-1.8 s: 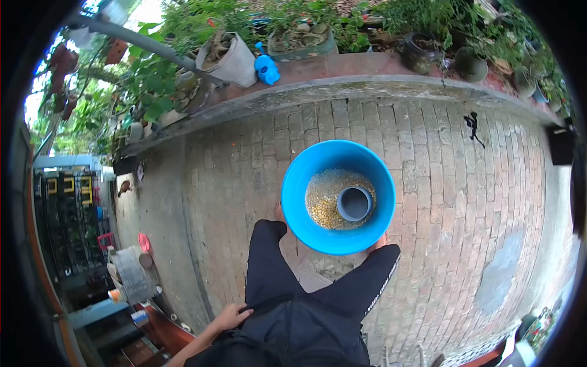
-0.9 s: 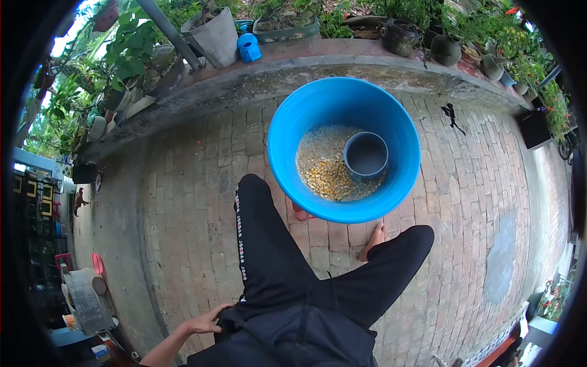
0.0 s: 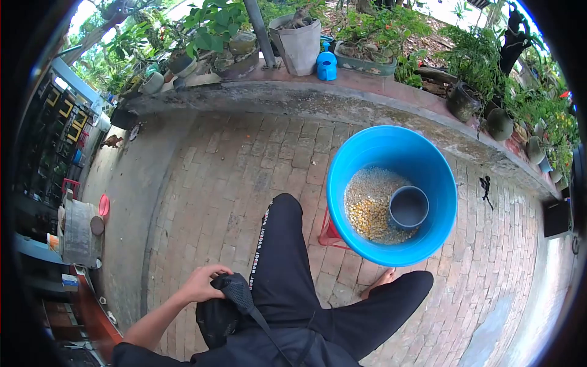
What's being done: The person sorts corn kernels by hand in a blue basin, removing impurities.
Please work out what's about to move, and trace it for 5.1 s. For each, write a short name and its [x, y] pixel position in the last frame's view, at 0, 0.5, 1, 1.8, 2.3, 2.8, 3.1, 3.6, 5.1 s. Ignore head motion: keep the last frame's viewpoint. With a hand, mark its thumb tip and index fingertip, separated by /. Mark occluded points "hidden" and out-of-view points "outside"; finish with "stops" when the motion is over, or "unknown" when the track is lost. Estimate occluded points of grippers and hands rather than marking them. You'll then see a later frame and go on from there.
blue plastic basin: [392, 196] [392, 196] [392, 196] [392, 196] [392, 196] [392, 196] [392, 196] [392, 196] [387, 211]
grey plastic cup: [408, 207] [408, 207] [408, 207] [408, 207] [408, 207] [408, 207] [408, 207] [408, 207] [392, 238]
pile of corn kernels: [371, 211] [371, 211] [371, 211] [371, 211] [371, 211] [371, 211] [371, 211] [371, 211] [357, 233]
left hand: [226, 295]/[228, 274] [229, 307]/[232, 288] [241, 295]/[244, 277] [241, 289]/[247, 273] [241, 291]/[245, 275] [241, 293]/[246, 277] [241, 293]/[246, 276] [235, 302]/[242, 285] [249, 303]/[255, 284]
right hand: [392, 275]/[390, 278] [392, 310]/[390, 311] [397, 302]/[394, 305] [377, 317]/[374, 321] [372, 327]/[367, 330] [371, 337]/[363, 337] [374, 344]/[364, 343] outside [391, 262]/[388, 260]

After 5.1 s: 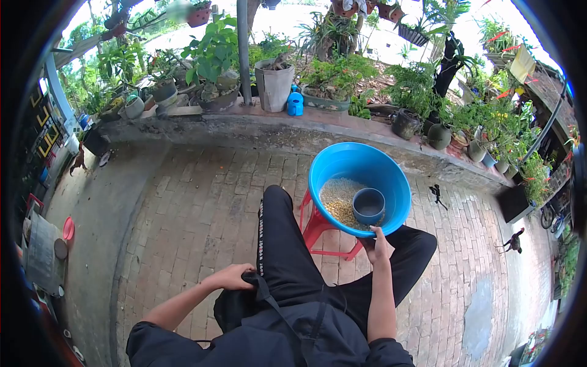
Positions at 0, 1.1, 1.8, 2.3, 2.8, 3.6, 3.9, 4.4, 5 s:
blue plastic basin: [360, 190] [342, 232] stops
grey plastic cup: [369, 206] [352, 239] [364, 233] [374, 234] [374, 233] [385, 235] stops
pile of corn kernels: [341, 206] [325, 243] [328, 249] [330, 247] [329, 245] [333, 245] [334, 243] [333, 243] [336, 238]
left hand: [253, 287]/[255, 271] [243, 250]/[245, 239] [346, 232]/[340, 230] [319, 260]/[316, 258] [324, 238]/[325, 228] [333, 224]/[337, 216] [315, 253]/[312, 249] [351, 242]/[361, 238] [314, 260]/[314, 258]
right hand: [372, 228]/[369, 230] [387, 279]/[391, 274] [377, 232]/[387, 226] [383, 236]/[399, 231] [384, 236]/[399, 234] [396, 240]/[406, 240] stops

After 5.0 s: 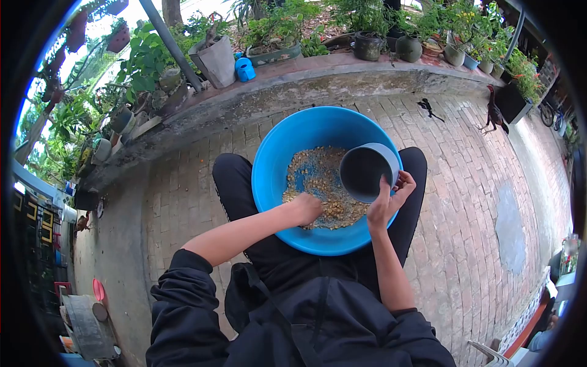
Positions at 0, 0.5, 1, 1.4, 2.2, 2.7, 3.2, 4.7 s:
grey plastic cup: [369, 172] [366, 173] [371, 171] [381, 170] [380, 170] [370, 188] [368, 201] [367, 199]
pile of corn kernels: [324, 188] [321, 192] [324, 191] [322, 187] [323, 179] [325, 188] [330, 183] [325, 200]
left hand: [309, 221]/[309, 218] [320, 224]/[323, 223] [323, 194]/[325, 188] [357, 211]/[360, 207] [345, 221]/[344, 218] [330, 159]/[330, 148] [322, 190]/[317, 185] [337, 187]/[343, 186]
right hand: [386, 174]/[399, 171] [382, 174]/[396, 170] [388, 171]/[400, 169] [401, 178]/[407, 175] [403, 177]/[406, 176] [393, 194]/[399, 191] [387, 211]/[395, 202] [388, 208]/[395, 200]

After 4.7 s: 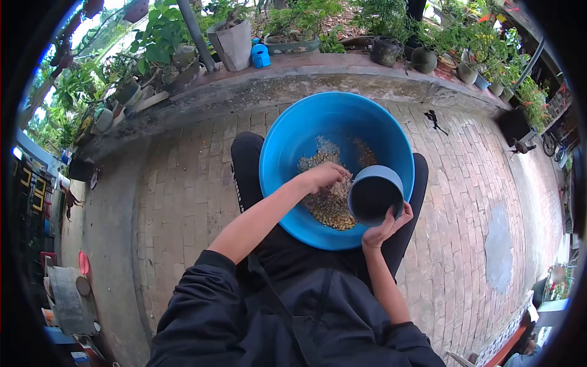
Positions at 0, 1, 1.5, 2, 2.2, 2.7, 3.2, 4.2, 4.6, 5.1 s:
grey plastic cup: [376, 195] [376, 196] [383, 196] [391, 199] [387, 199] [385, 198] [382, 198] [384, 196] [380, 197] [378, 196]
left hand: [344, 182]/[349, 182] [338, 209]/[326, 199] [355, 184]/[355, 180] [376, 186]/[376, 178] [349, 146]/[343, 137] [357, 211]/[361, 203] [339, 202]/[329, 192] [366, 214]/[369, 202] [339, 200]/[346, 190] [352, 220]/[338, 210]

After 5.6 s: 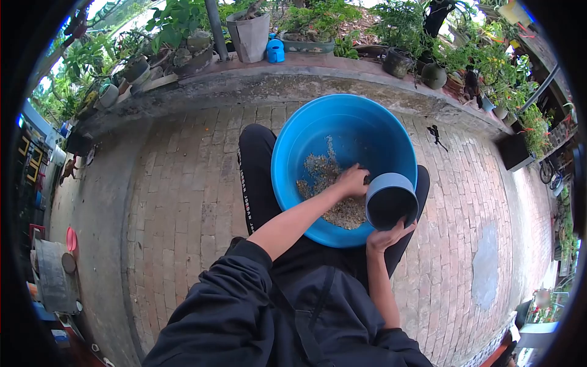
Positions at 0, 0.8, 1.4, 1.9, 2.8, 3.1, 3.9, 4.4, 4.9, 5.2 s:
grey plastic cup: [392, 201] [389, 202] [363, 208] [367, 204] [403, 176] [405, 182] [402, 184] stops
pile of corn kernels: [336, 197] [333, 199] [326, 203] [322, 205] [329, 207] [331, 203] [334, 207] [338, 209] [341, 210] [347, 211]
left hand: [366, 187]/[365, 175] [337, 179]/[342, 166] [346, 154]/[341, 143] [357, 191]/[359, 181] [359, 214]/[353, 212] [347, 212]/[341, 191] [357, 195]/[352, 190] [344, 200]/[352, 193] [352, 220]/[349, 203] [343, 185]/[342, 172]
right hand: [405, 217]/[407, 208] [404, 216]/[407, 211] [384, 218]/[388, 211] [388, 206]/[396, 195] [422, 186]/[420, 184] [422, 193]/[422, 190] [420, 195]/[422, 189] stops

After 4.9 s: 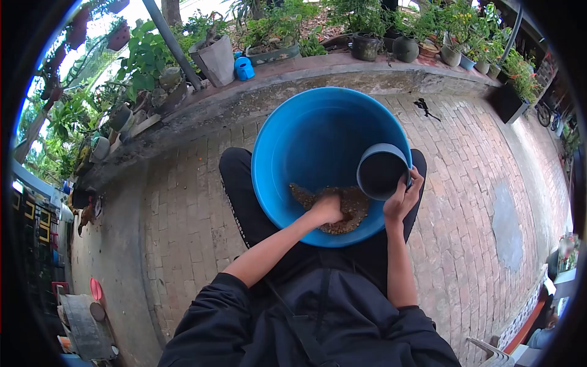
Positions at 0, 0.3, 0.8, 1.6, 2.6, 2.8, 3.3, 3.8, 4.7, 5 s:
blue plastic basin: [331, 167] [331, 167] [333, 165] [320, 170] [313, 172] [313, 171] [314, 173] [314, 173] [314, 173] [321, 166]
grey plastic cup: [383, 172] [384, 171] [354, 184] [326, 201] [346, 156] [359, 171] [345, 195] [329, 194] [335, 188] [333, 183]
pile of corn kernels: [336, 209] [340, 208] [325, 205] [306, 208] [313, 201] [318, 202] [317, 208] [308, 205] [294, 203] [294, 203]
left hand: [348, 217]/[342, 201] [328, 184]/[324, 172] [271, 156]/[256, 136] [269, 163]/[260, 140] [271, 163]/[257, 143] [268, 166]/[254, 147] [307, 186]/[300, 179] [313, 180]/[312, 178] [290, 165]/[290, 157] [266, 153]/[258, 133]
right hand: [405, 176]/[409, 171] [405, 177]/[409, 167] [369, 186]/[366, 161] [337, 184]/[339, 177] [347, 181]/[336, 164] [356, 187]/[344, 170] [335, 199]/[342, 180] [330, 198]/[347, 183] [337, 211]/[329, 202] [336, 209]/[329, 202]

